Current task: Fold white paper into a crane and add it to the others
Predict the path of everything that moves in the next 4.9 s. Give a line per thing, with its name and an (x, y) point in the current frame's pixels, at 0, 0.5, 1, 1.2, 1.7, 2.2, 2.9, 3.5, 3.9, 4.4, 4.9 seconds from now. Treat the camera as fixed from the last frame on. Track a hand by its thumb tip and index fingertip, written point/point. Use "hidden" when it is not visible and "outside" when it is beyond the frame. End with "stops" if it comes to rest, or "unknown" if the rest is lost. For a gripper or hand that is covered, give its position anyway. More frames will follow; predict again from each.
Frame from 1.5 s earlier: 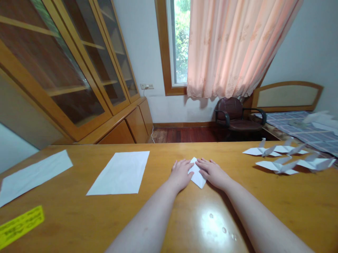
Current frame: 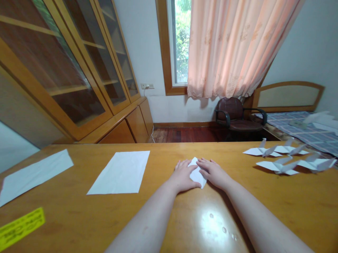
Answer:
left hand: (201, 188)/(199, 167) (202, 190)/(199, 167) (200, 184)/(199, 168) (200, 185)/(199, 169) (200, 185)/(199, 169) (201, 184)/(200, 168) (201, 185)/(200, 170) (201, 183)/(200, 183) (197, 172)/(197, 174) (195, 168)/(195, 170) (203, 181)/(203, 169)

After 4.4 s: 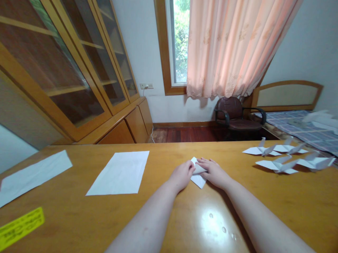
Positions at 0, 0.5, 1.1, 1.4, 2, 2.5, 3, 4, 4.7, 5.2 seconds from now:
left hand: (194, 168)/(195, 170) (202, 181)/(203, 169) (198, 176)/(201, 167) (188, 174)/(196, 168) stops

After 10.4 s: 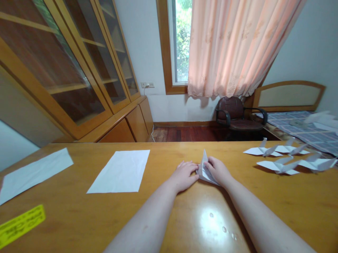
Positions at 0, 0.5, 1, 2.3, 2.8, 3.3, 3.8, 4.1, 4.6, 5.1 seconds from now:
white origami paper: (204, 171) (203, 171) (199, 167) (196, 163) stops
left hand: (199, 176)/(201, 169) (200, 175)/(201, 171) (195, 172)/(198, 167) (196, 174)/(197, 167) (199, 175)/(197, 166) (197, 174)/(196, 167) (194, 171)/(195, 168) stops
right hand: (205, 162)/(207, 167) (204, 163)/(206, 162) (200, 170)/(198, 170) (201, 169)/(200, 167) (202, 168)/(202, 167) (201, 170)/(200, 168) (201, 171)/(199, 168) stops

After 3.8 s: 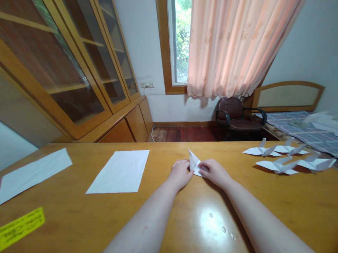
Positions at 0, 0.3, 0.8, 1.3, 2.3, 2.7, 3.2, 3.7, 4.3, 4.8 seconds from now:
white origami paper: (195, 164) (195, 164) (195, 164) (195, 164) (195, 164) (194, 164) (194, 164) (202, 181) (204, 187) (204, 188)
left hand: (194, 171)/(194, 168) (194, 171)/(194, 168) (194, 171)/(194, 167) (194, 171)/(195, 167) (194, 172)/(194, 167) (193, 171)/(194, 166) (193, 168)/(193, 168) (199, 172)/(198, 176) (202, 179)/(200, 182) (202, 179)/(199, 183)
right hand: (201, 172)/(199, 168) (200, 170)/(199, 169) (200, 170)/(199, 171) (200, 169)/(199, 171) (201, 172)/(198, 169) (200, 173)/(197, 167) (200, 176)/(196, 167) (200, 167)/(199, 165) (203, 168)/(200, 169) (202, 164)/(208, 173)

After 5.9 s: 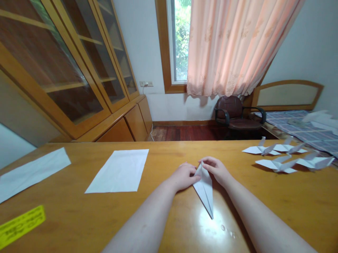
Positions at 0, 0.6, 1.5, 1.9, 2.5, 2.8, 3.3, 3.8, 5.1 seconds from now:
white origami paper: (204, 187) (205, 187) (204, 187) (204, 186) (198, 176) (197, 174) (197, 176) (196, 175) (200, 176)
left hand: (201, 179)/(200, 182) (201, 178)/(200, 182) (201, 178)/(197, 182) (201, 178)/(200, 182) (194, 172)/(193, 170) (193, 172)/(191, 161) (193, 171)/(194, 167) (192, 170)/(190, 164) (194, 168)/(198, 163)
right hand: (202, 165)/(200, 163) (202, 165)/(200, 165) (197, 168)/(199, 172) (207, 157)/(205, 161) (201, 165)/(198, 163) (201, 169)/(198, 164) (198, 172)/(195, 167) (197, 172)/(195, 167) (199, 166)/(200, 172)

